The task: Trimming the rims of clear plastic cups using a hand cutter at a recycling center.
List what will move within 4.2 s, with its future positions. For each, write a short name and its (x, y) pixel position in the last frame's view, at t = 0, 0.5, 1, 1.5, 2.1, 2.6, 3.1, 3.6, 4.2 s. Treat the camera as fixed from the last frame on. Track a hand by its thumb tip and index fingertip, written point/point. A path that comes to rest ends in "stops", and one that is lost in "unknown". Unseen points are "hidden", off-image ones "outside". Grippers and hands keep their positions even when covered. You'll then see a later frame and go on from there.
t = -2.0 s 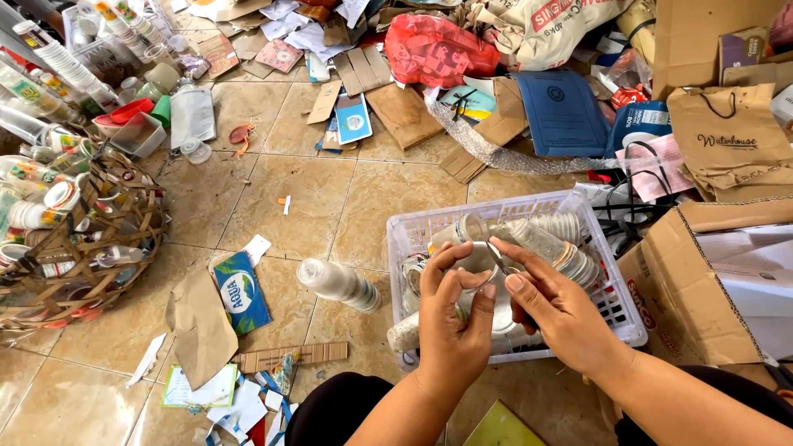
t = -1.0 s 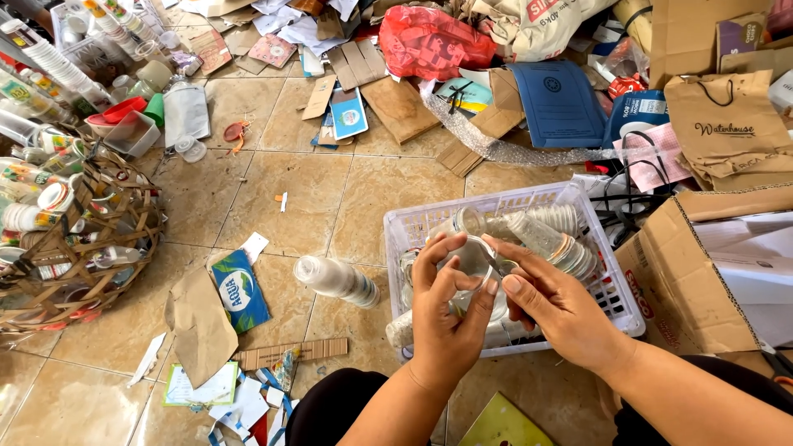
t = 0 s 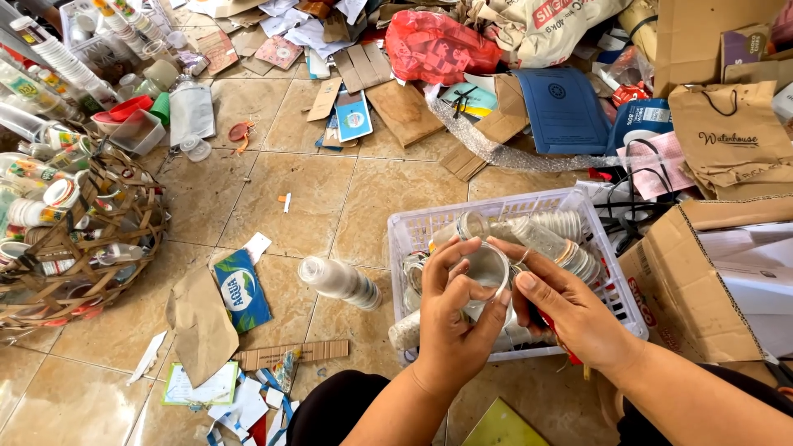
clear plastic cup: (481, 273) (474, 275) (469, 276) (464, 274) (473, 291) (469, 293) (469, 295) (471, 296) (480, 293)
red-handled cutter: (543, 316) (521, 308) (509, 284) (511, 286) (518, 297) (510, 294) (520, 319) (517, 307) (522, 308)
left hand: (508, 300)/(488, 305) (510, 297)/(464, 257) (496, 289)/(455, 253) (498, 287)/(448, 250) (506, 306)/(457, 266) (500, 309)/(459, 269) (502, 310)/(460, 271) (506, 305)/(461, 269) (510, 306)/(468, 270)
right hand: (524, 273)/(491, 245) (518, 284)/(492, 249) (512, 288)/(487, 249) (509, 292)/(486, 247) (518, 304)/(494, 255) (514, 301)/(490, 256) (515, 296)/(488, 259) stops

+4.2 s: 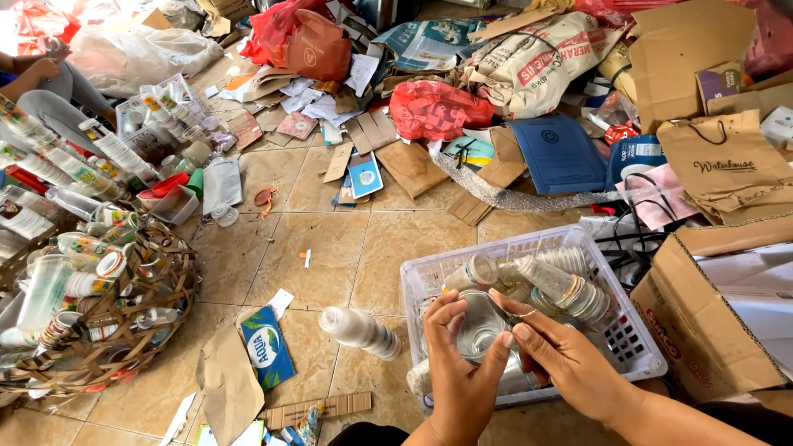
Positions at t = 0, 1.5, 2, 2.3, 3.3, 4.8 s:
clear plastic cup: (478, 327) (477, 327) (489, 337) (499, 362) (500, 365) (479, 328)
red-handled cutter: (523, 341) (535, 357) (532, 345) (528, 330) (527, 330) (523, 339)
left hand: (508, 338)/(465, 306) (495, 343)/(456, 300) (483, 333)/(458, 293) (463, 318)/(468, 304) (470, 323)/(463, 305) (495, 336)/(459, 297)
right hand: (519, 329)/(492, 297) (521, 319)/(487, 290) (520, 322)/(490, 292) (514, 339)/(488, 297) (506, 338)/(486, 302) (514, 322)/(489, 293)

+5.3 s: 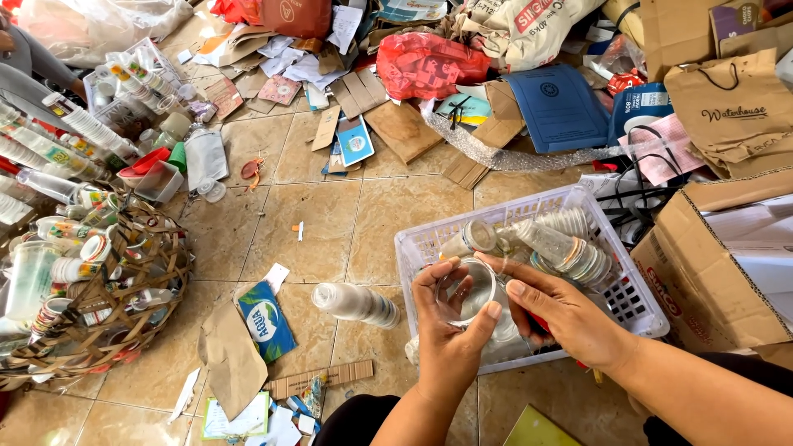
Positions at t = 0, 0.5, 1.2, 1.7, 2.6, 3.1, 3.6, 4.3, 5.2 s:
red-handled cutter: (538, 321) (542, 322) (547, 320) (549, 321) (541, 321) (547, 324) (550, 323) (522, 310) (536, 315)
left hand: (491, 310)/(451, 267) (497, 313)/(456, 266) (491, 323)/(456, 265) (480, 312)/(443, 259) (492, 316)/(452, 256) (493, 325)/(443, 253) (486, 326)/(444, 254) (487, 309)/(446, 251) (483, 318)/(452, 251)

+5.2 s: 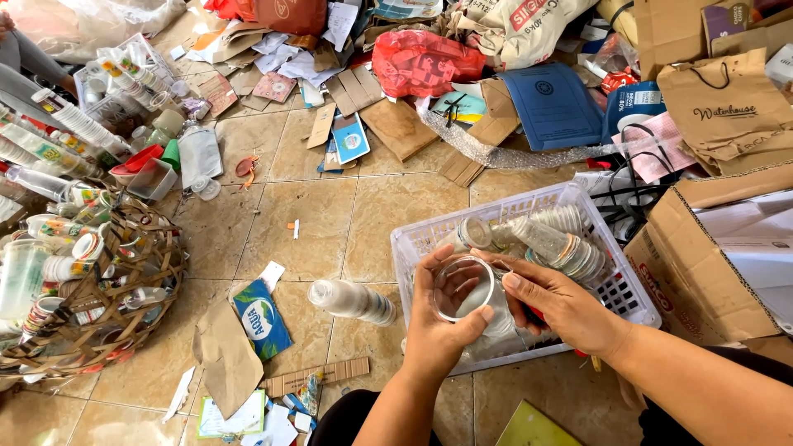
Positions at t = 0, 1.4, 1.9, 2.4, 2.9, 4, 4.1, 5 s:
red-handled cutter: (534, 311) (519, 305) (534, 315) (526, 313) (520, 307) (536, 314) (537, 314) (515, 303)
left hand: (481, 314)/(450, 248) (473, 303)/(440, 253) (474, 310)/(442, 250) (469, 303)/(435, 251) (475, 300)/(441, 255) (475, 310)/(441, 254) (471, 312)/(437, 252) (476, 296)/(446, 255)

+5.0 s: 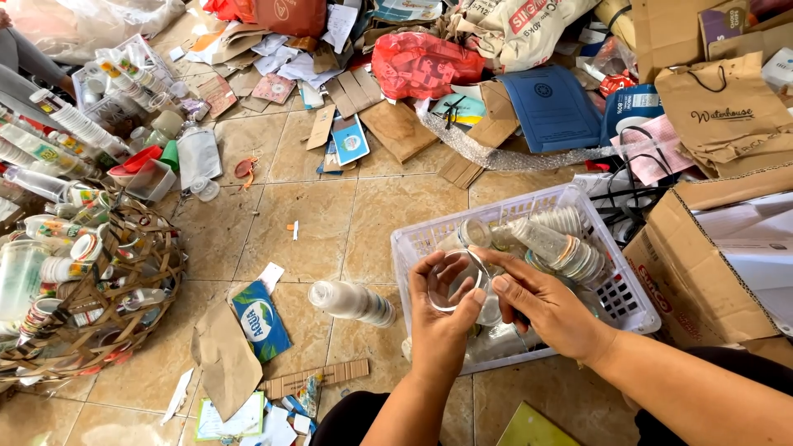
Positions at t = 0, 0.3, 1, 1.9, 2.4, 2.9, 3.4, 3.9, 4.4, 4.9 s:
clear plastic cup: (463, 287) (463, 288) (464, 286) (466, 291) (474, 305) (460, 306) (385, 285) (260, 289) (325, 305) (318, 301)
red-handled cutter: (515, 305) (516, 306) (518, 307) (524, 307) (544, 291) (542, 283) (548, 271) (549, 279) (552, 274) (571, 266)
thin plastic cup rim ring: hidden hidden hidden (456, 280) (522, 259) (516, 285) stops
left hand: (477, 298)/(446, 257) (471, 300)/(441, 254) (468, 302)/(432, 255) (468, 304)/(433, 253) (450, 292)/(440, 253) (409, 277)/(445, 265) (358, 299)/(368, 274) (283, 304)/(264, 307) (336, 311)/(298, 305) (400, 300)/(382, 276)
right hand: (501, 282)/(475, 254) (502, 279)/(474, 252) (500, 278)/(473, 253) (503, 276)/(473, 254) (514, 249)/(487, 238) (535, 301)/(525, 263) (536, 297)/(528, 275) (536, 299)/(528, 283) (536, 294)/(526, 278) (570, 286)/(570, 276)

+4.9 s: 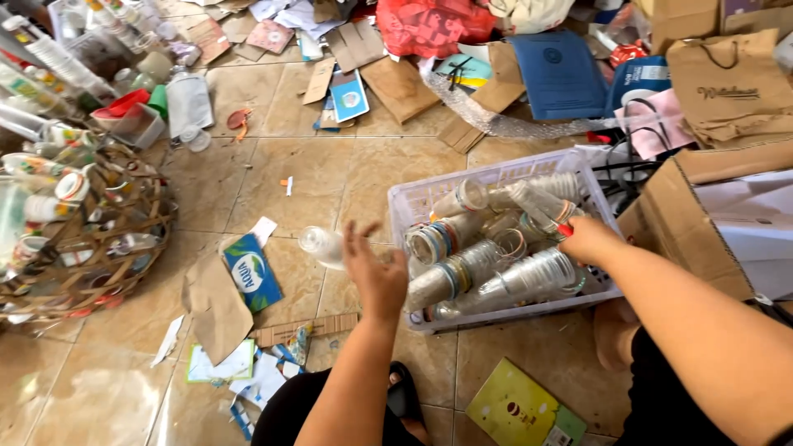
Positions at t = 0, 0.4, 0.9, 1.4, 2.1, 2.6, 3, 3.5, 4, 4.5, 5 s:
red-handled cutter: (565, 230) (572, 244) (521, 249) (600, 216) (601, 216) (561, 238) (565, 267) (531, 238) (526, 237) (516, 233) (501, 228)
clear plastic cup: hidden hidden hidden (526, 266) (513, 270) (483, 237) (485, 244) (488, 260) (486, 265) (488, 257) (488, 255)
stack of clear plastic cups: (529, 276) (525, 270) (517, 264) (560, 233) (554, 226) (522, 270) stops
left hand: (395, 251)/(379, 226) (475, 280)/(469, 253) (528, 294)/(512, 245) (541, 292)/(510, 240) (505, 281)/(494, 232) (512, 254)/(474, 217) (476, 210)/(473, 204) (471, 207)/(482, 225) (464, 208)/(478, 227) (467, 205)/(474, 222) (468, 212)/(471, 219)
right hand: (562, 250)/(563, 241) (557, 258)/(554, 243) (519, 267)/(517, 244) (574, 227)/(569, 208) (566, 220)/(569, 199) (550, 255)/(559, 235) (536, 224)/(520, 201) (519, 242)/(498, 207) (507, 240)/(488, 210) (500, 233)/(483, 205) (496, 223)/(477, 202)

